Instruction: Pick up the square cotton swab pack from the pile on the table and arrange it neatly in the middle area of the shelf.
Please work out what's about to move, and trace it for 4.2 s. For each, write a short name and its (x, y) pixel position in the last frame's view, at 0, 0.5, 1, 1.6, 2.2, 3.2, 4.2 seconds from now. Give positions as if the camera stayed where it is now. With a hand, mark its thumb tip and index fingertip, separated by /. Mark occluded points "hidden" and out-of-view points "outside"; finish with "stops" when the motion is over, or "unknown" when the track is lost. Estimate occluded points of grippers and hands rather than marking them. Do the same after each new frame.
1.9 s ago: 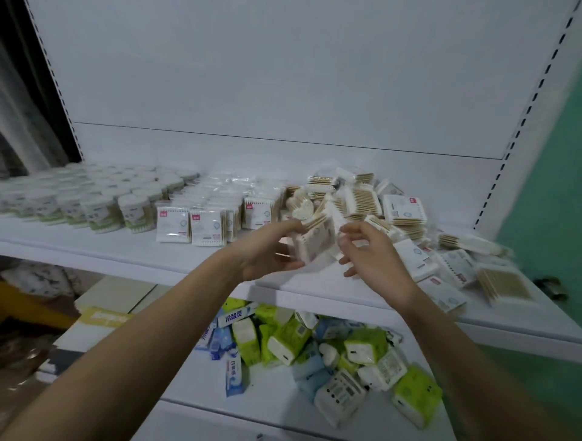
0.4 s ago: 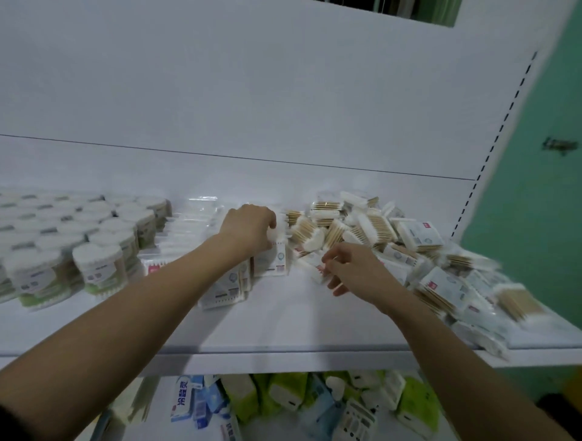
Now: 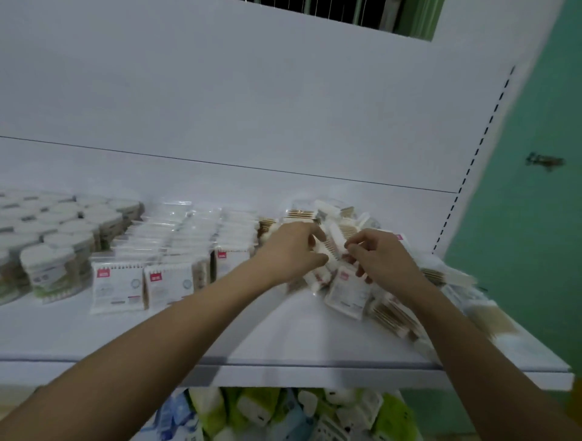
square cotton swab pack: (348, 292) (360, 285) (337, 279) (244, 279) (232, 272) (235, 268) (235, 268)
left hand: (327, 255)/(324, 238) (376, 303)/(341, 264) (356, 300)/(322, 243) (237, 270)/(238, 252) (229, 250)/(243, 226) (254, 321)/(251, 295) (225, 272)/(224, 246)
right hand: (351, 245)/(346, 249) (386, 266)/(380, 269) (331, 280)/(335, 272) (269, 294)/(272, 290) (279, 297)/(274, 302) (343, 327)/(335, 322) (239, 269)/(247, 261)

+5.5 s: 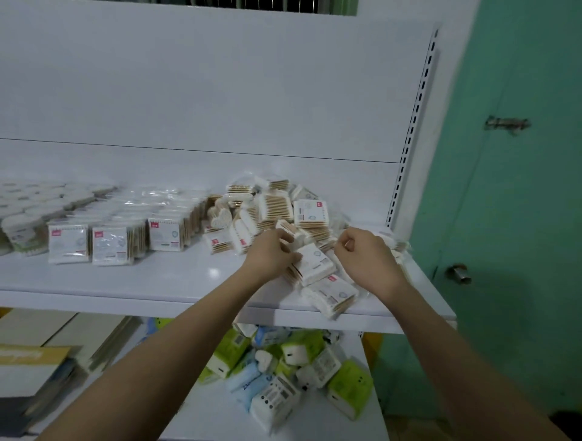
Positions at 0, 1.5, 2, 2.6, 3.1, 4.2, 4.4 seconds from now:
square cotton swab pack: (312, 264) (160, 237) (159, 238) (158, 240) (158, 240) hidden hidden
square cotton swab pack: (331, 294) (331, 294) (331, 294) (331, 293) (336, 285) (189, 256) (163, 241)
left hand: (301, 255)/(292, 239) (159, 231)/(164, 218) (173, 218)/(181, 202) (321, 297)/(320, 274) (332, 315)/(330, 289) (182, 251)/(187, 229) (152, 235)/(159, 220)
right hand: (339, 244)/(338, 252) (209, 249)/(209, 244) (210, 247)/(205, 248) (343, 262)/(339, 266) (368, 286)/(367, 290) (199, 247)/(200, 235) (191, 241)/(191, 238)

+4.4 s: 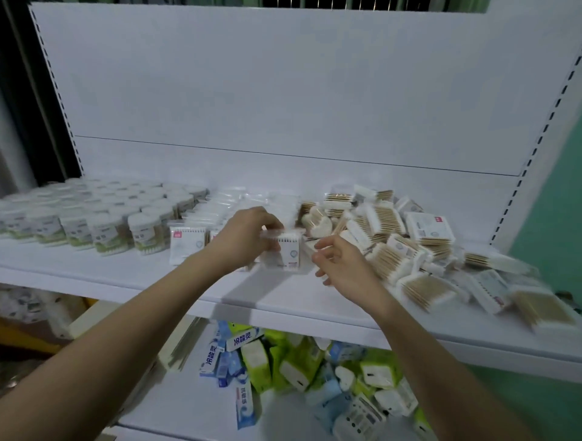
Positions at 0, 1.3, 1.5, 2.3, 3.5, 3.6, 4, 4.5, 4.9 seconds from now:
square cotton swab pack: (284, 250) (270, 252) stops
square cotton swab pack: (427, 291) (427, 291) (435, 291) (434, 291) (316, 247) (275, 243) (188, 254) stops
left hand: (277, 244)/(281, 228) (432, 287)/(421, 268) (459, 315)/(431, 284) (437, 299)/(433, 294) (309, 241)/(307, 228) (272, 236)/(270, 219) (182, 249)/(179, 231) (186, 244)/(179, 215) (287, 225)/(288, 206)
right hand: (315, 252)/(314, 249) (445, 267)/(442, 272) (458, 280)/(454, 285) (458, 308)/(439, 294) (348, 220)/(335, 229) (322, 223)/(311, 235) (295, 250)/(297, 264) (297, 243)/(294, 250) (352, 237)/(351, 250)

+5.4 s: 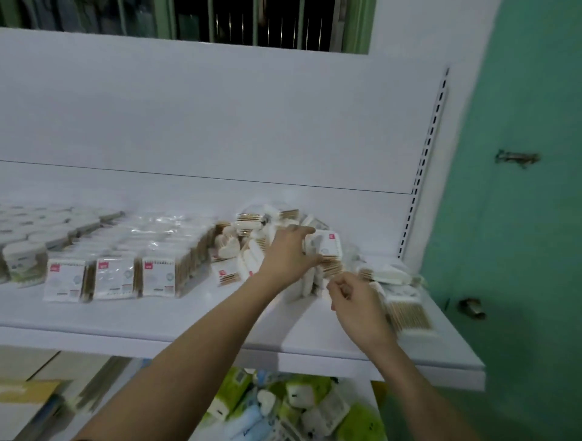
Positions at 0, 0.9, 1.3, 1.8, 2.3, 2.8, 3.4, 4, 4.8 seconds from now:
square cotton swab pack: (325, 244) (263, 266) (155, 296) (114, 282) (109, 281) stops
square cotton swab pack: hidden (286, 238) (286, 238) (286, 238) (286, 238) (288, 236) (281, 226) (189, 252) (151, 282)
left hand: (322, 254)/(315, 228) (275, 282)/(251, 239) (153, 293)/(159, 269) (111, 268)/(121, 252) (200, 262)/(207, 243) (287, 248)/(271, 215) (272, 214)/(276, 227) (173, 250)/(173, 240) (190, 294)/(201, 272)
right hand: (332, 284)/(331, 297) (278, 261)/(279, 253) (171, 276)/(168, 271) (200, 276)/(194, 279) (245, 270)/(238, 280) (321, 250)/(317, 259) (298, 236)/(302, 215) (190, 262)/(190, 256) (221, 253)/(217, 250)

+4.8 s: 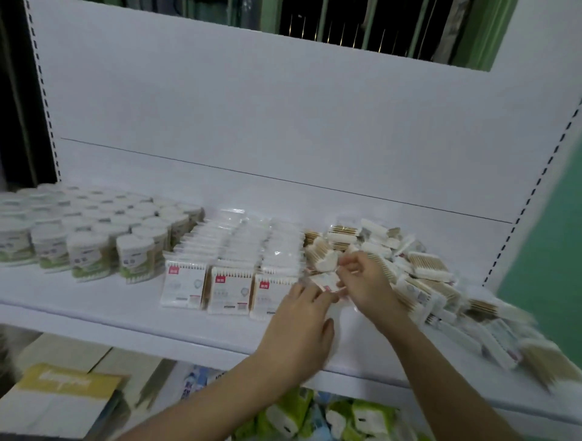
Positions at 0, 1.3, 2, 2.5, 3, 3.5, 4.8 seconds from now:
square cotton swab pack: hidden hidden (327, 261) (351, 220) (300, 198) (286, 204) (322, 220)
heart-shaped cotton swab tub: (321, 256) (463, 247) (466, 276) stops
cotton swab tub with green label: hidden hidden hidden hidden (316, 243) (312, 210) hidden
left hand: (332, 317)/(339, 293) (324, 268)/(317, 266) (337, 274)/(326, 262) (355, 208)/(362, 222) (316, 201)/(307, 186) (296, 203)/(293, 193) (314, 212)/(315, 213)
right hand: (341, 270)/(338, 266) (459, 240)/(452, 240) (452, 264)/(456, 252) (390, 211)/(387, 209) (315, 221)/(309, 217) (318, 206)/(318, 204) (341, 279)/(326, 271)

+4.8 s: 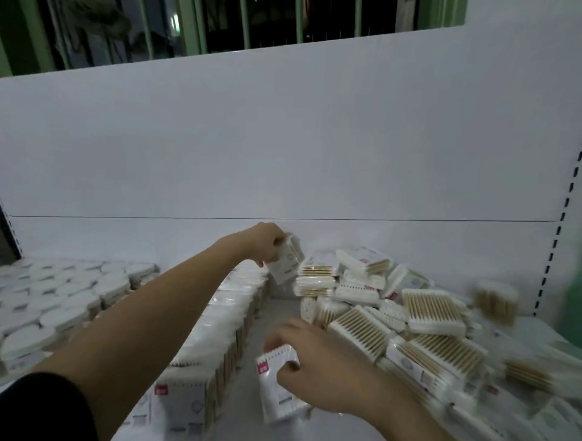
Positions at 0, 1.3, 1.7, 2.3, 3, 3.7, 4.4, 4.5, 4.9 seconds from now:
square cotton swab pack: (286, 259) (280, 298) (281, 307) (283, 291) (285, 286) hidden hidden hidden hidden
cotton swab tub with green label: hidden hidden hidden hidden hidden (297, 270) (277, 273) (253, 262) (95, 241)
square cotton swab pack: (281, 384) (278, 404) (276, 408) (276, 407) (283, 403) stops
left hand: (269, 252)/(273, 252) (280, 287)/(290, 276) (286, 317)/(297, 285) (280, 278)/(289, 262) (311, 300)/(309, 312) (305, 268)/(290, 250) (273, 239)/(274, 253) (255, 252)/(247, 235) (96, 241)/(92, 217)
right hand: (282, 358)/(261, 347) (279, 364)/(267, 354) (268, 378)/(274, 367) (262, 371)/(266, 353) (337, 290)/(334, 293) (347, 288)/(341, 294) (286, 270)/(280, 257) (264, 251)/(251, 248) (145, 253)/(151, 249)

